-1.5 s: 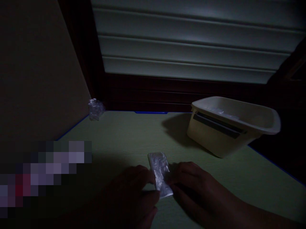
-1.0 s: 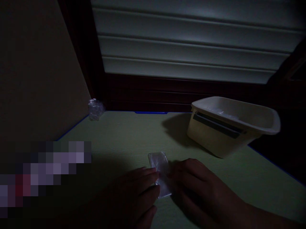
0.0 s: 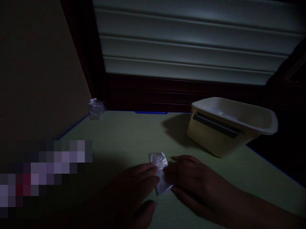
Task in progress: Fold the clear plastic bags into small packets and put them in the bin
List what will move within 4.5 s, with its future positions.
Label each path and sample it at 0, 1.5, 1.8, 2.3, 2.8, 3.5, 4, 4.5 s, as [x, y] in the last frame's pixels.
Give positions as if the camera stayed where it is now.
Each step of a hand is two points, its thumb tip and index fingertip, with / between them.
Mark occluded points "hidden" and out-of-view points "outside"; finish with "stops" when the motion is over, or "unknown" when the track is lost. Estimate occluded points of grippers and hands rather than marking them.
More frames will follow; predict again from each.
folded clear plastic packet: [161, 173] [151, 186] [151, 188] [149, 189] [151, 183] [150, 165] [148, 180] [150, 167]
left hand: [146, 199]/[161, 180] [143, 178]/[148, 172] [143, 176]/[146, 179] [143, 178]/[151, 171] [148, 172]/[146, 160] unknown
right hand: [176, 190]/[163, 190] [172, 192]/[160, 187] [172, 190]/[162, 187] [165, 188]/[160, 175] [148, 187]/[154, 181] [161, 157]/[162, 157] [150, 182]/[153, 173] [156, 170]/[155, 162]

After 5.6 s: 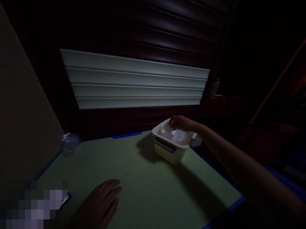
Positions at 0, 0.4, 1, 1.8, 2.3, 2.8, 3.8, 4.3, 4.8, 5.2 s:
crumpled clear plastic glove: [70, 144] [70, 144] [70, 144] [70, 144] [70, 143] [72, 145] [118, 183] [120, 187] [131, 181] [138, 183]
left hand: [115, 199]/[123, 190] [115, 199]/[123, 190] [115, 202]/[123, 194] [114, 189]/[113, 192] [78, 152]/[78, 148] [83, 148]/[82, 145] [101, 174]/[102, 176] [107, 179]/[106, 179] [109, 186]/[108, 179] [113, 194]/[117, 189]
right hand: [167, 125]/[165, 123] [167, 136]/[165, 134] [153, 128]/[148, 126] [130, 177]/[126, 170] [130, 177]/[126, 170] [130, 177]/[126, 170] [132, 168]/[129, 166] [126, 185]/[126, 185] [132, 167]/[136, 171] [133, 166]/[138, 174]

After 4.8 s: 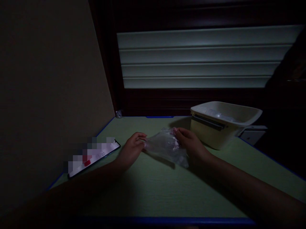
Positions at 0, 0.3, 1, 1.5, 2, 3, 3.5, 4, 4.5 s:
crumpled clear plastic glove: [166, 146] [174, 148] [155, 147] [157, 153] [162, 153] [158, 140] [158, 137] [163, 157] [165, 160]
left hand: [148, 142]/[147, 138] [153, 146]/[156, 144] [152, 143]/[148, 145] [148, 139]/[144, 138] [142, 139]/[144, 140] [145, 135]/[145, 142] [146, 134]/[146, 137] [143, 134]/[142, 135] [142, 146]/[141, 134]
right hand: [172, 128]/[172, 137] [174, 126]/[175, 139] [160, 146]/[163, 146] [168, 144]/[167, 142] [174, 141]/[170, 142] [180, 122]/[166, 129] [170, 129]/[172, 134] [171, 132]/[172, 140] [174, 145]/[175, 140]

